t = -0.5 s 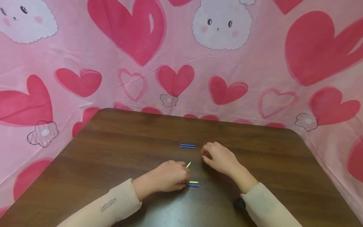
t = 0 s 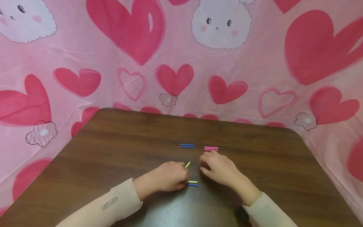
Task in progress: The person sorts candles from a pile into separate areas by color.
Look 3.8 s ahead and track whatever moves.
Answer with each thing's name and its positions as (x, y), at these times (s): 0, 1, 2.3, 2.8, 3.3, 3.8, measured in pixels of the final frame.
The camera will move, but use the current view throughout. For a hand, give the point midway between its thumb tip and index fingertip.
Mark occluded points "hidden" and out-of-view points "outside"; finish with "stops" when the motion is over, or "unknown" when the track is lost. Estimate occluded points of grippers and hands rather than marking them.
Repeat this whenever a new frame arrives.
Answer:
blue candle: (192, 185) (192, 189) (180, 169) (181, 161) (185, 155) (187, 151)
left hand: (182, 188) (183, 187) (171, 171) (172, 163) (177, 156) (180, 152)
right hand: (201, 170) (199, 181) stops

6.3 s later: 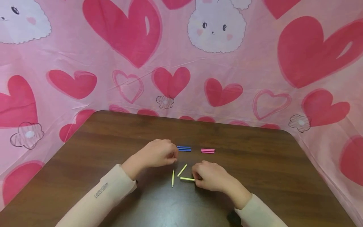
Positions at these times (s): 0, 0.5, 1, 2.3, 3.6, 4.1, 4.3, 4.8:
yellow candle: (188, 179) (185, 178) (183, 179) (170, 166) (162, 144) (162, 145) (163, 146) (163, 150)
left hand: (175, 162) (175, 173) (176, 181) (163, 170) (157, 148) stops
right hand: (197, 184) (194, 183) (191, 183) (187, 179) (189, 170) (186, 169) (186, 169) (187, 172)

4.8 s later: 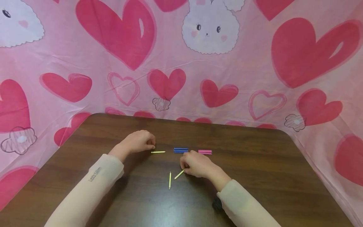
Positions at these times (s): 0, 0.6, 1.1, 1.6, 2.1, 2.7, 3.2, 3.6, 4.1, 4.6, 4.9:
yellow candle: (180, 173) (179, 172) (182, 173) (184, 173) (181, 174) (179, 174) (177, 174) (172, 172) (162, 163) (156, 149) (156, 147)
left hand: (153, 149) (155, 153) (159, 156) (165, 163) (171, 170) (172, 178) (170, 178) (163, 175) (154, 167) (148, 153) (149, 151)
right hand: (184, 173) (186, 174) (189, 175) (190, 176) (188, 177) (186, 177) (183, 176) (185, 175) (184, 177) (179, 178) (175, 178)

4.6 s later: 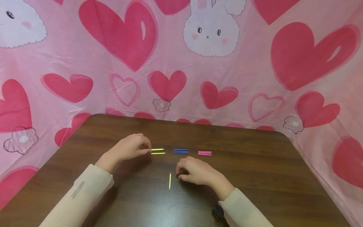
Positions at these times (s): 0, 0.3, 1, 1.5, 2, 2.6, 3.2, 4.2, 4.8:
yellow candle: (170, 182) (170, 182) (170, 182) (170, 182) (169, 181) (174, 180) (176, 175) (174, 172) (168, 168)
left hand: (149, 153) (149, 151) (153, 152) (153, 153) (152, 153) (157, 158) (168, 171) (169, 177) (161, 173)
right hand: (179, 179) (175, 178) (172, 179) (173, 180) (175, 182) (181, 181) (182, 177) (180, 175) (181, 170)

